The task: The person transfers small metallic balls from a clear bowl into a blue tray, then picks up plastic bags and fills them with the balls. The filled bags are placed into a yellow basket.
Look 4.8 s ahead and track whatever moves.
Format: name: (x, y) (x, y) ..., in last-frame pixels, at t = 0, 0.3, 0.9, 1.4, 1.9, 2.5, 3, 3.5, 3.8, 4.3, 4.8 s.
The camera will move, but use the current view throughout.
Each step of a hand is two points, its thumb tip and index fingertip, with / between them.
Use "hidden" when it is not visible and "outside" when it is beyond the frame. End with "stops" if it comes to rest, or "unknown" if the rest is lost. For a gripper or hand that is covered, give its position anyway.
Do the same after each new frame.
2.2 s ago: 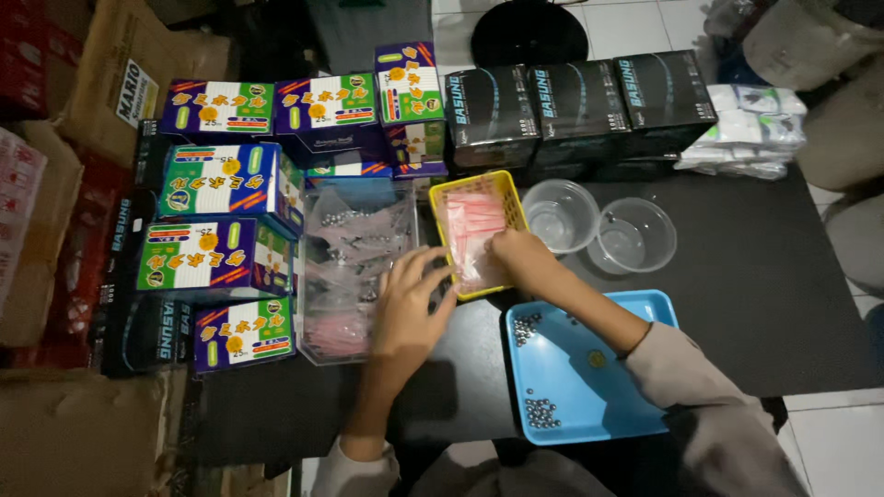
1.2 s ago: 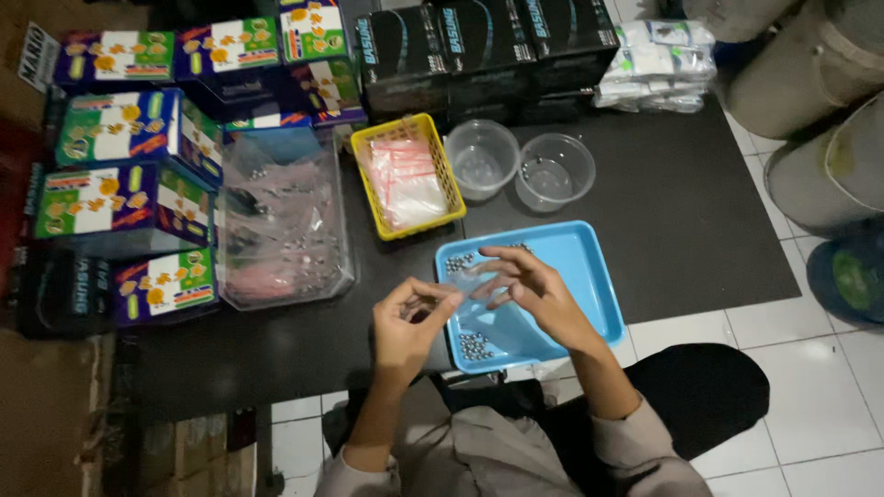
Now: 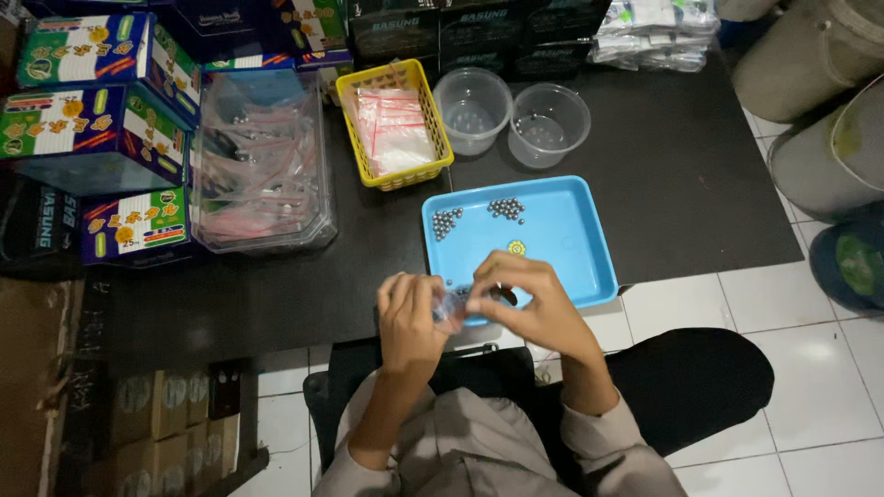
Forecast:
small clear zip bag: (450, 306) (444, 306) (442, 317) (427, 314) (423, 316) (438, 320) (416, 302) (416, 301) (431, 301) (417, 294) (417, 287)
left hand: (472, 312)/(441, 300) (449, 300)/(432, 304) (463, 311)/(432, 302) (467, 313)/(446, 313) (459, 312)/(438, 316) (462, 320)/(448, 312) (456, 295)/(427, 303) (453, 290)/(428, 299) (463, 300)/(442, 300) (448, 279)/(429, 290) (449, 270)/(429, 283)
right hand: (460, 306)/(466, 303) (449, 318)/(452, 303) (445, 328)/(439, 322) (464, 301)/(459, 293) (474, 302)/(472, 296) (443, 319)/(440, 315) (473, 303)/(460, 287) (463, 297)/(458, 288) (450, 300)/(450, 290) (470, 290)/(456, 274) (460, 298)/(453, 287)

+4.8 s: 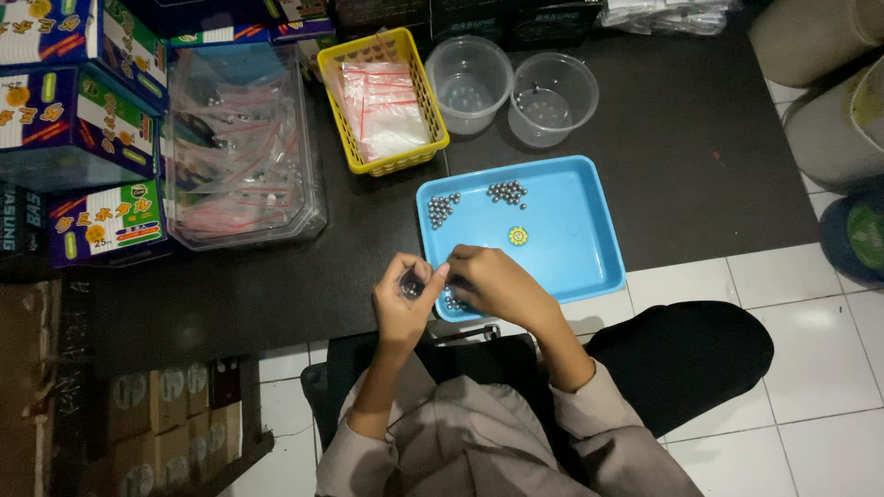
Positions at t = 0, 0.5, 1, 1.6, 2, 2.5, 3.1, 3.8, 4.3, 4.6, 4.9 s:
small clear zip bag: (412, 284) (430, 289) (413, 285) (410, 285) (418, 286) (418, 285) (410, 284) (421, 288) stops
left hand: (445, 265)/(424, 280) (452, 278)/(442, 285) (444, 266)/(426, 279) (440, 265)/(425, 273) (446, 269)/(429, 275) (446, 266)/(431, 272) (440, 267)/(423, 274) (448, 274)/(433, 278) stops
right hand: (458, 292)/(450, 281) (452, 283)/(459, 272) (470, 287)/(452, 268) (457, 293)/(449, 278) (452, 263)/(456, 258) (457, 261)/(449, 250) (470, 297)/(461, 288) (456, 279)/(451, 268) (475, 300)/(462, 283) (473, 304)/(473, 294) (461, 274)/(461, 274)

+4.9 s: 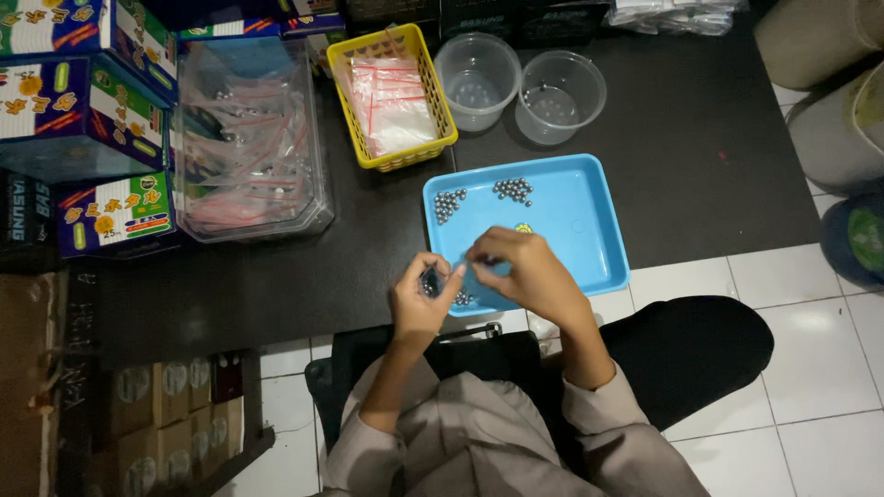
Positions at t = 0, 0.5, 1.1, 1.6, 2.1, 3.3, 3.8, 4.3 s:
bunch of small metal balls: (464, 298) (464, 298) (464, 298) (464, 298) (464, 298) (464, 298) (442, 291) (421, 284)
right hand: (471, 268)/(471, 268) (473, 273)/(468, 261) (476, 295)/(476, 287) (478, 296)/(467, 279) (472, 266)/(477, 262) (468, 295)/(471, 289) (443, 284)/(435, 270) (461, 293)/(468, 290)

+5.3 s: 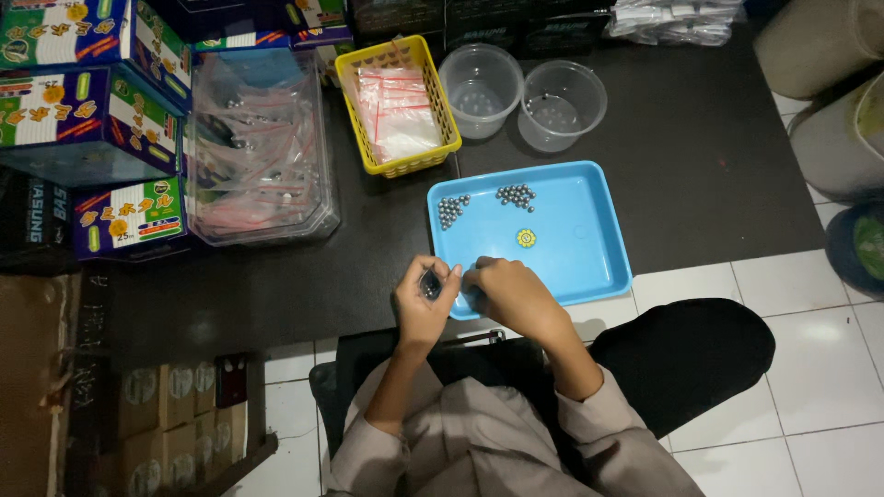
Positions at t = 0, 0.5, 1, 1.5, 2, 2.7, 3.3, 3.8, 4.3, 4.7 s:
small clear zip bag: (431, 284) (434, 285) (431, 286) (426, 285) (435, 285) (442, 275) (414, 273) (416, 274) (413, 277) (388, 262)
bunch of small metal balls: (431, 286) (435, 287) (431, 287) (425, 287) (432, 288) hidden hidden hidden (399, 281) (350, 261)
left hand: (456, 265)/(445, 277) (458, 269)/(448, 275) (454, 264)/(444, 272) (447, 265)/(437, 273) (447, 282)/(449, 275) (458, 288)/(447, 247) (404, 269)/(409, 269) (404, 271)/(406, 269) (385, 268)/(402, 267) (344, 252)/(354, 243)
right hand: (485, 301)/(473, 292) (469, 266)/(465, 263) (471, 289)/(464, 269) (459, 292)/(458, 279) (433, 286)/(434, 281) (460, 293)/(451, 297) (414, 270)/(408, 263) (414, 262)/(410, 268) (431, 267)/(434, 285) (364, 260)/(361, 240)

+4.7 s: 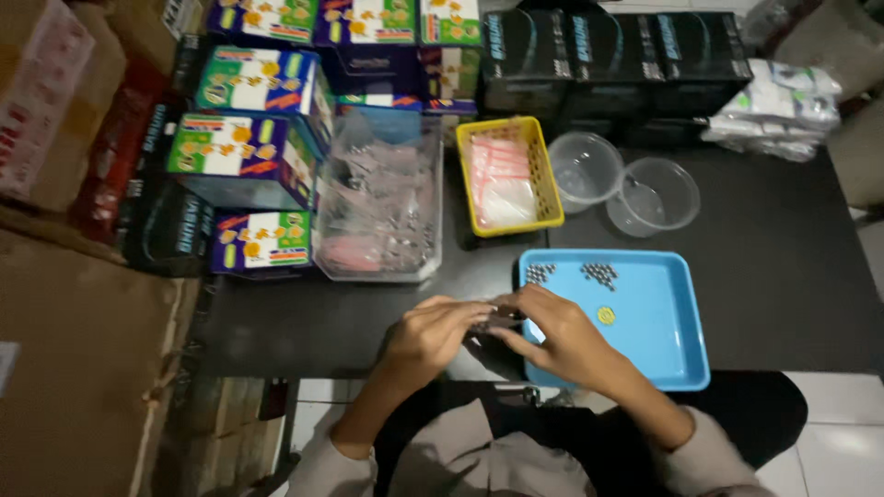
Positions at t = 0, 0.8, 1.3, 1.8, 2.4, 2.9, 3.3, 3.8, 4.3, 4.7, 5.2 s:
small clear zip bag: (495, 323) (400, 135) (411, 147) (380, 154) stops
small clear zip bag: hidden hidden hidden (499, 197) (511, 190) (562, 313) (573, 370) (541, 355) (513, 343) (508, 326) (504, 323)
bunch of small metal balls: (488, 327) hidden hidden (365, 137) (365, 137) hidden hidden hidden hidden hidden hidden
bunch of small metal balls: (539, 275) (539, 275) (539, 275) (539, 275) (539, 275) (539, 275) (539, 275) (539, 275) (539, 275) (532, 278) (530, 298)
left hand: (475, 314)/(487, 309) (389, 162)/(383, 166) (379, 149)/(377, 156) (486, 207)/(488, 208) (507, 209)/(484, 165) (572, 313)/(562, 316) (578, 378)/(567, 372) (569, 395)/(560, 383) (546, 343)/(519, 349) (536, 326)/(509, 331) (535, 320)/(506, 328)
right hand: (494, 326)/(495, 307) (402, 84)/(399, 78) (443, 128)/(439, 120) (506, 221)/(512, 200) (534, 204)/(530, 198) (576, 332)/(574, 314) (598, 383)/(585, 378) (552, 430)/(570, 409) (576, 292)/(564, 263) (549, 291)/(528, 258) (543, 320)/(524, 280)

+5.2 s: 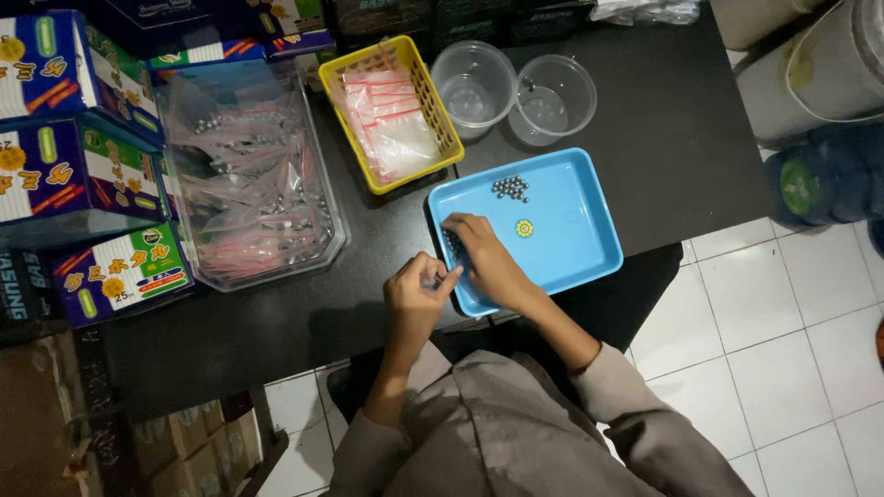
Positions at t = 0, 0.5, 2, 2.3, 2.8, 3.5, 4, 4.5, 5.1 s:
small clear zip bag: (431, 280) (431, 283) (451, 297) (453, 296) (447, 297) (450, 295) (429, 291) (444, 290) (445, 294)
bunch of small metal balls: (453, 243) (474, 292) (489, 310) stops
left hand: (460, 268)/(434, 285) (465, 271)/(441, 284) (484, 283)/(455, 291) (485, 284)/(458, 289) (477, 282)/(454, 292) (466, 285)/(457, 286) (452, 269)/(436, 281) (477, 281)/(451, 274) (471, 288)/(457, 286)
right hand: (471, 262)/(442, 227) (505, 316)/(466, 277) (487, 294)/(480, 282) (485, 287)/(484, 281) (485, 292)/(486, 287) (461, 312)/(460, 314) (525, 290)/(523, 273) (507, 295)/(505, 291) (463, 316)/(463, 315)

